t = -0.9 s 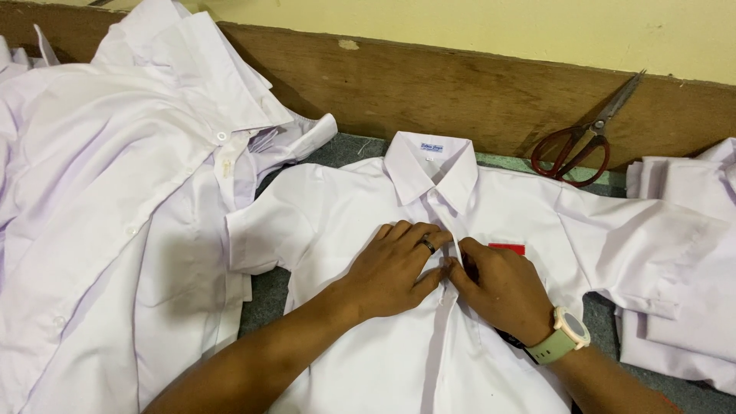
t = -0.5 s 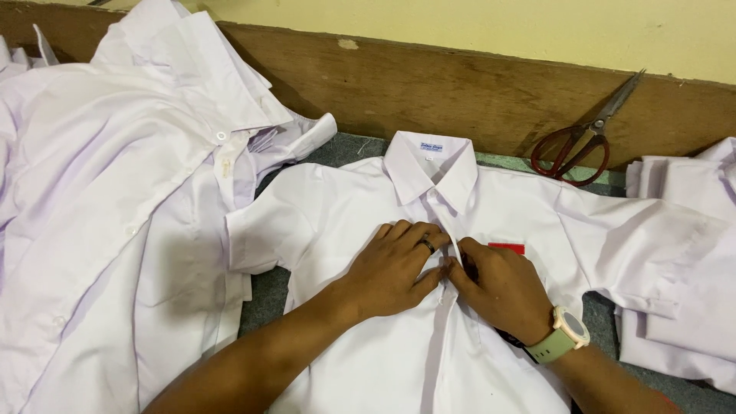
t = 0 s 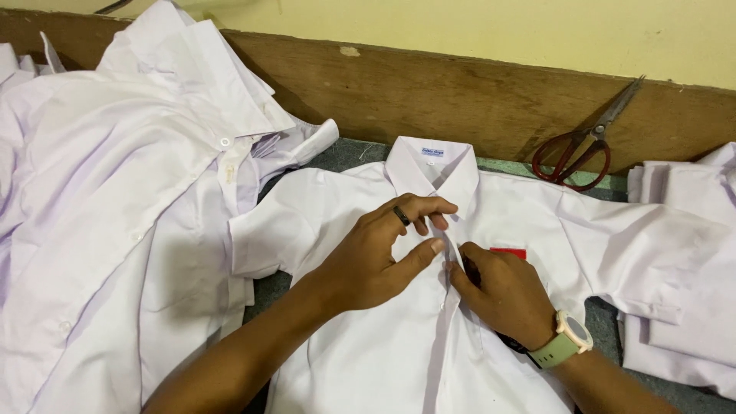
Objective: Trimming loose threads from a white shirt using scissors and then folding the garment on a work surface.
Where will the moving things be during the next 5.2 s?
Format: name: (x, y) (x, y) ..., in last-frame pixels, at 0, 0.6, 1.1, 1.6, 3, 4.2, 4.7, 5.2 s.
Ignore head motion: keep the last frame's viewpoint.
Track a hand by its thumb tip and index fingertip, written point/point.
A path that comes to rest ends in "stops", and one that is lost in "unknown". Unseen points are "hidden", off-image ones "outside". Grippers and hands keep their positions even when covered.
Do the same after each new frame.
left hand: (435, 246)/(452, 210) (447, 392)/outside (443, 377)/(455, 398) (443, 308)/(444, 307) (437, 239)/(427, 241) (439, 249)/(421, 267) (446, 253)/(424, 262) (415, 156)/(405, 140)
right hand: (453, 267)/(472, 281) (452, 265)/(478, 280) (452, 264)/(477, 280) (451, 264)/(475, 279) (454, 261)/(441, 254) (435, 190)/(438, 184) (436, 187)/(437, 188) (441, 211)/(433, 209)

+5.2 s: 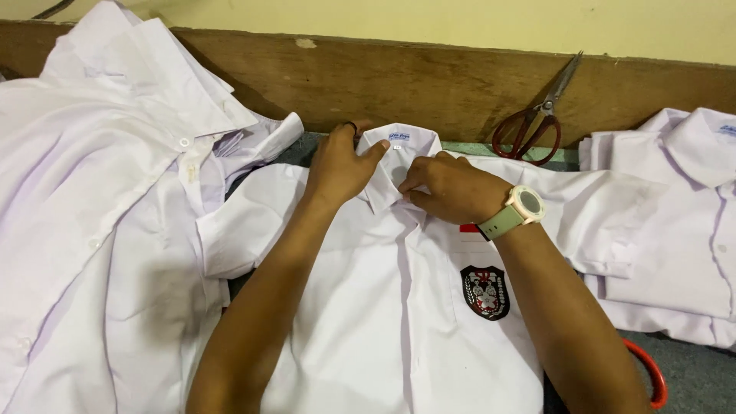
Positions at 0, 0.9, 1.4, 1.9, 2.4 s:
left hand: (380, 145)/(370, 131) (381, 149)/(391, 141) (374, 151)/(380, 139) stops
right hand: (410, 197)/(403, 196) (421, 146)/(418, 141) (428, 147)/(416, 135) (443, 146)/(429, 151) (442, 148)/(432, 153)

